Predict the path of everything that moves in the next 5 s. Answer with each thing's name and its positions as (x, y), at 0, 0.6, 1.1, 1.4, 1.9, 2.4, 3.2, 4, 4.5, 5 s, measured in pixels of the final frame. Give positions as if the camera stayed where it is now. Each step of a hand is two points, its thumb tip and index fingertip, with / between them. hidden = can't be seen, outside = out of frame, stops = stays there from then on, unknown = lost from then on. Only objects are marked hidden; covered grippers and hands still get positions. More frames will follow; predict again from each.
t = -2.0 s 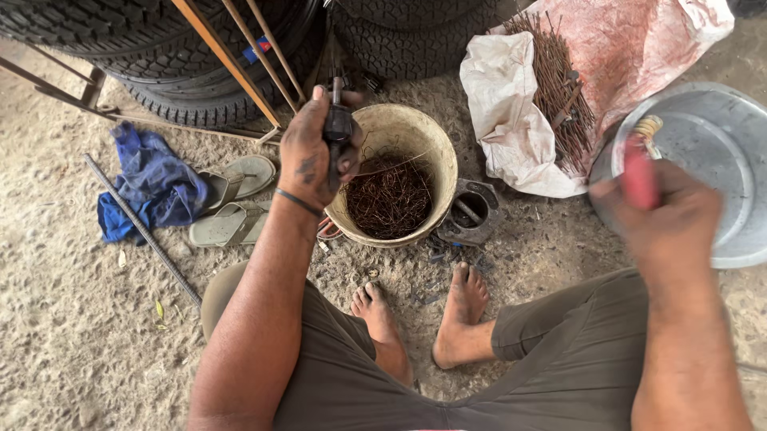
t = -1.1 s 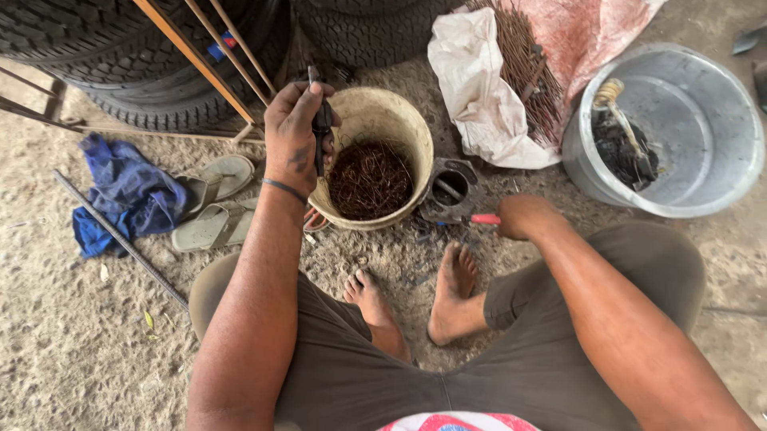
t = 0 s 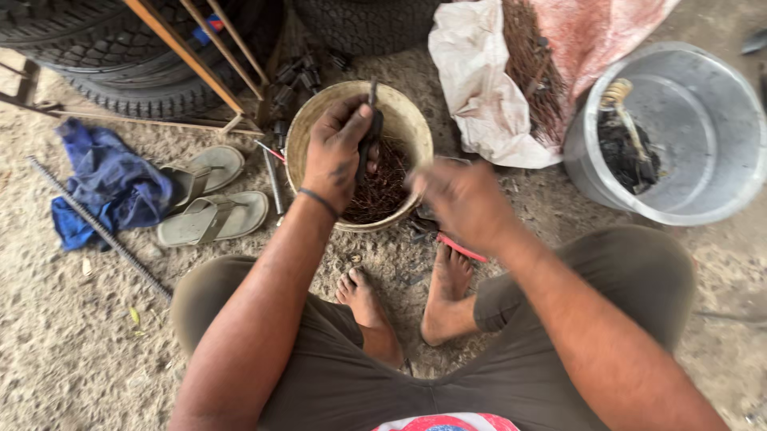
black motor armature with copper windings: (369, 125) (361, 137) (353, 134) (392, 166) (427, 183) (461, 199) (463, 173) (396, 148) (357, 134) (378, 122)
left hand: (366, 110)/(370, 102) (363, 105)/(377, 107) (366, 138)/(368, 137) (393, 171)/(402, 158) (440, 179)/(449, 171) (473, 214)/(486, 201) (470, 181)/(468, 173) (465, 164)/(466, 167) (348, 110)/(357, 121) (376, 106)/(372, 90)
right hand: (414, 184)/(408, 179) (498, 123)/(489, 121) (547, 136)/(545, 125) (509, 113)/(515, 102) (514, 162)/(503, 149) (509, 156)/(503, 144) (497, 154)/(493, 147) (464, 149)/(457, 144) (471, 127)/(468, 113) (449, 260)/(460, 251)

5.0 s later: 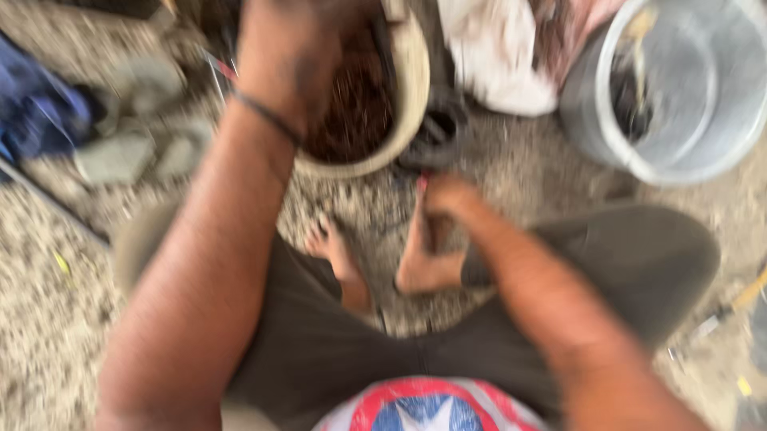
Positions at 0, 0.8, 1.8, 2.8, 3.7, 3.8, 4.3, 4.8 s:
black motor armature with copper windings: (374, 18) outside (371, 11) (373, 40) outside outside (350, 27) outside
red-handled pliers: (422, 183) (433, 191) (484, 60) (485, 76) (424, 137) (446, 114) (570, 44) (542, 72)
left hand: outside (372, 14)/outside (437, 70)/outside (426, 63)/(403, 21) outside outside outside outside
right hand: (427, 203)/(439, 193) (450, 211)/(448, 199) (472, 120)/(487, 84) (480, 123)/(494, 85) (414, 179)/(429, 176) (430, 160)/(445, 164) (512, 88)/(544, 106) (504, 119)/(529, 98)

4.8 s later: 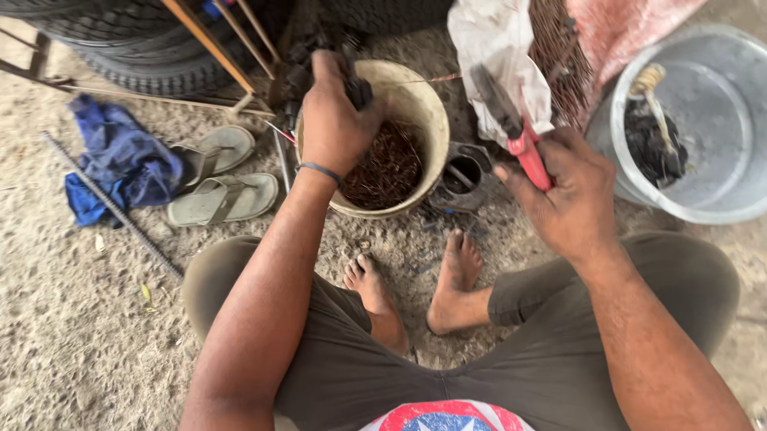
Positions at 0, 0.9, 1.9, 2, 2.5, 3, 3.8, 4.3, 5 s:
black motor armature with copper windings: (355, 91) (317, 76) (298, 81) (312, 90) (296, 79) (326, 90) (349, 96) (422, 147) (398, 107)
red-handled pliers: (518, 136) (504, 140) (536, 131) (553, 126) (735, 70) (474, 230) (466, 240) (475, 225) (475, 225)
left hand: (385, 92)/(343, 66) (307, 49)/(313, 41) (282, 48)/(287, 48) (302, 49)/(312, 46) (263, 37)/(313, 40) (310, 55)/(331, 59) (347, 93)/(360, 64) (423, 173)/(448, 122) (411, 105)/(405, 82)
right hand: (504, 173)/(523, 156) (492, 173)/(504, 150) (528, 157)/(549, 154) (543, 151)/(561, 148) (659, 98)/(670, 118) (489, 253)/(497, 240) (493, 252)/(494, 247) (468, 168)/(468, 156) (512, 158)/(503, 161)

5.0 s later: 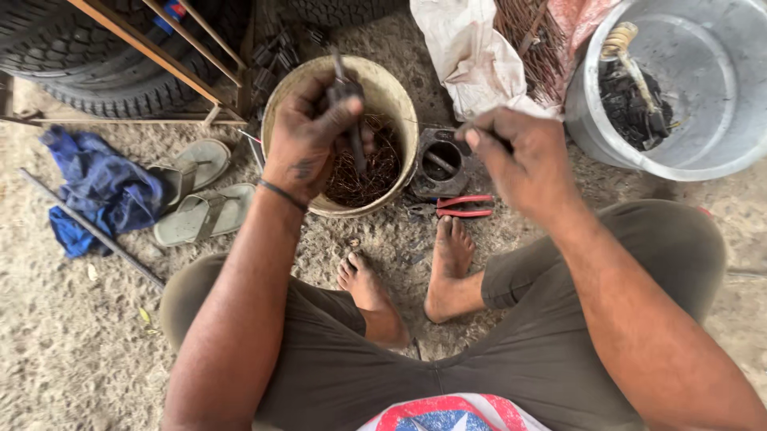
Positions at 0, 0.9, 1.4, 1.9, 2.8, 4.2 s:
black motor armature with copper windings: (345, 99) (366, 115) (349, 103) (361, 116) (266, 87) (351, 127)
left hand: (356, 96)/(350, 73) (390, 132)/(371, 81) (320, 95)/(353, 73) (363, 101)/(370, 90) (240, 67)/(251, 62) (380, 122)/(373, 96)
right hand: (470, 137)/(463, 141) (454, 131)/(448, 133) (482, 113)/(478, 118) (543, 74)/(534, 76) (514, 114)/(508, 112) (460, 139)/(458, 125)

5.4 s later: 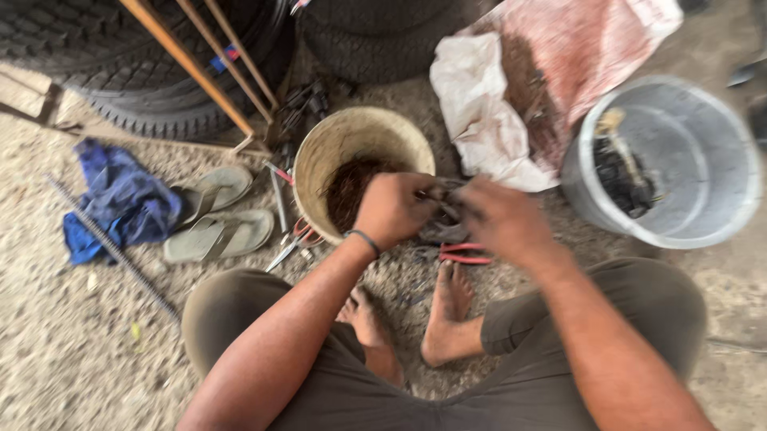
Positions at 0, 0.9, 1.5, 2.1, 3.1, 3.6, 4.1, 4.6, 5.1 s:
black motor armature with copper windings: (431, 198) (408, 186) (446, 184) (441, 203) (423, 145) (412, 109) (386, 117) (385, 138) (409, 147)
red-handled pliers: (454, 253) (454, 253) (454, 253) (454, 253) (454, 253) (451, 244) (470, 233) (495, 177) (477, 175)
left hand: (435, 196)/(442, 183) (410, 182)/(412, 181) (443, 202)/(460, 172) (450, 217)/(468, 189) (406, 142)/(397, 121) (415, 139)/(423, 73) (403, 144)/(391, 87) (415, 154)/(399, 123) (421, 159)/(418, 123)
right hand: (466, 215)/(459, 196) (467, 194)/(460, 176) (463, 192)/(475, 191) (470, 182)/(457, 176) (498, 233)/(508, 233) (467, 263)/(474, 258) (515, 266)/(507, 249) (487, 212)/(479, 201) (468, 214)/(476, 190)

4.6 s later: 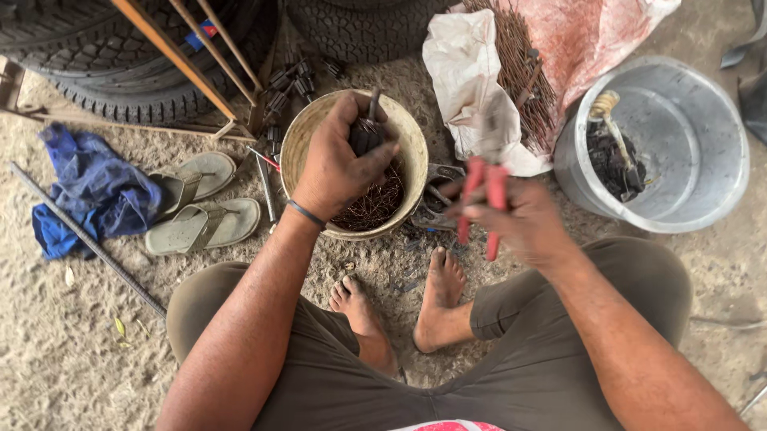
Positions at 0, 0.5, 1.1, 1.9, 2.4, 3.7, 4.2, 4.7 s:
black motor armature with copper windings: (367, 135) (391, 145) (392, 145) (380, 128) (394, 128) (353, 123) (343, 132) (346, 142)
red-handled pliers: (487, 174) (463, 173) (462, 169) (449, 174) (456, 172) (442, 191) (418, 205) (429, 203)
left hand: (397, 152)/(380, 120) (404, 156)/(401, 119) (406, 159)/(402, 119) (401, 127)/(395, 111) (408, 119)/(406, 117) (351, 87)/(357, 99) (341, 83)/(337, 102) (325, 88)/(360, 111)
right hand: (471, 208)/(462, 198) (452, 211)/(459, 187) (453, 207)/(466, 186) (446, 209)/(459, 208) (447, 208)/(460, 209) (437, 229)/(451, 234) (420, 246)/(446, 248) (431, 237)/(448, 229)

